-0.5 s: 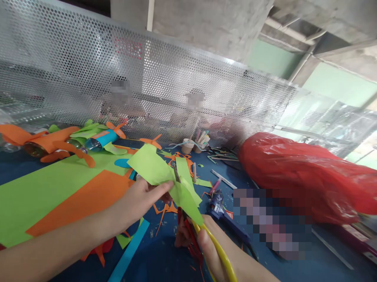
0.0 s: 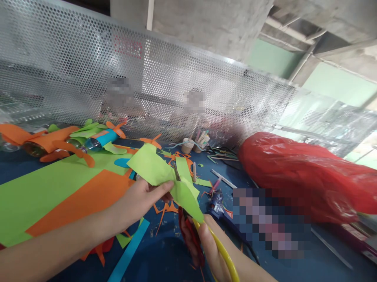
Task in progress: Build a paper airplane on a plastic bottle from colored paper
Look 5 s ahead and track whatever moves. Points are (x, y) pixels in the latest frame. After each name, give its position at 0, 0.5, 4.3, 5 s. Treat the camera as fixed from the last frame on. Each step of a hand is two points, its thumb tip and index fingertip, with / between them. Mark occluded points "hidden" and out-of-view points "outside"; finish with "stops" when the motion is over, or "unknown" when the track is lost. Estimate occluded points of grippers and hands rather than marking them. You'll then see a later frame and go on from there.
green paper propeller cutout: (168, 179) (168, 179) (172, 185) (172, 195)
left hand: (176, 180)/(175, 184) (176, 179)/(177, 183) (177, 179)/(176, 192) (180, 183)/(175, 202)
right hand: (194, 224)/(186, 238) (199, 228)/(190, 243) (201, 241)/(185, 250) (202, 238)/(186, 246)

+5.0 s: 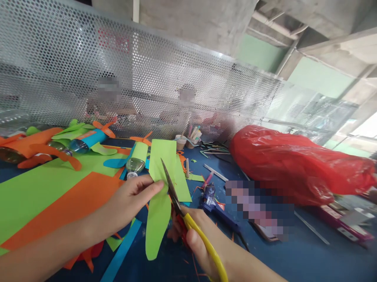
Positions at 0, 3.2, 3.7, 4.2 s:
yellow and red handled scissors: (180, 213) hidden (191, 212) hidden
left hand: (169, 180)/(165, 199) (166, 178)/(164, 184) (166, 178)/(165, 183) (162, 170)/(166, 173)

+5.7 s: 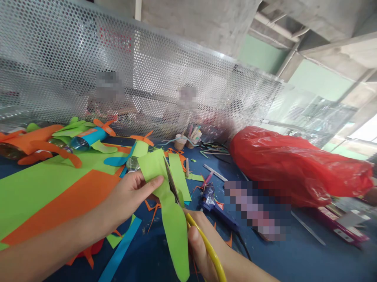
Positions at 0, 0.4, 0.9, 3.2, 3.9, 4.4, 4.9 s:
green paper propeller cutout: (168, 202) (168, 202) (167, 202) (167, 211) stops
left hand: (175, 177)/(174, 187) (172, 177)/(175, 182) (171, 176)/(174, 178) (168, 180)/(152, 202) (168, 179)/(163, 199) (169, 179)/(168, 196) unknown
right hand: (188, 228)/(179, 240) (188, 229)/(181, 239) (190, 229)/(181, 240) (189, 236)/(176, 238) (188, 229)/(181, 240) (191, 230)/(184, 240) (189, 227)/(186, 242)

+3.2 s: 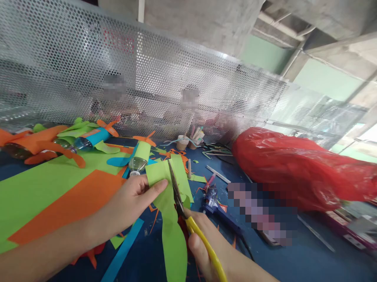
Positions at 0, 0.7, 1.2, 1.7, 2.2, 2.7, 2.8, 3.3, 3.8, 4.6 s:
green paper propeller cutout: (169, 213) (170, 214) (170, 214) (168, 213) (167, 213) (166, 212) (166, 213) (154, 210) (145, 205) (154, 218)
left hand: (170, 181)/(154, 203) (170, 180)/(165, 200) (172, 180)/(170, 198) unknown
right hand: (192, 239)/(178, 240) (191, 232)/(184, 243) (194, 233)/(187, 243) (192, 230)/(189, 245) (193, 229)/(192, 243) (193, 228)/(190, 244) (193, 228)/(191, 244) (191, 227)/(189, 240) (189, 222)/(184, 246) (194, 234)/(167, 216)

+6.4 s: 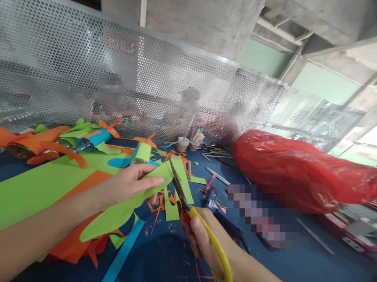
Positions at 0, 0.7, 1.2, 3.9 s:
green paper propeller cutout: (131, 203) (138, 189) (142, 180) (131, 175)
right hand: (190, 213)/(189, 235) (195, 196)/(186, 228) (191, 220)/(182, 237) unknown

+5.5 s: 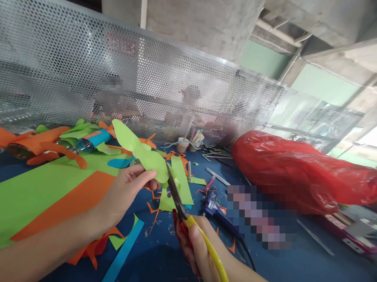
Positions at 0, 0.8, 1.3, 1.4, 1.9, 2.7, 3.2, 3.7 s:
green paper propeller cutout: (140, 152) (139, 149) (140, 148) (141, 149) (145, 155) stops
left hand: (159, 170)/(155, 186) (160, 167)/(160, 177) (159, 166)/(157, 177) (160, 167)/(158, 177) (166, 177)/(165, 184) (167, 180)/(168, 186) (165, 179)/(162, 188) (165, 179)/(165, 183)
right hand: (190, 225)/(186, 244) (189, 228)/(189, 244) (185, 231)/(186, 247) (186, 233)/(182, 252) (192, 245)/(178, 249) (191, 232)/(181, 244) (193, 231)/(185, 246) (194, 231)/(189, 247)

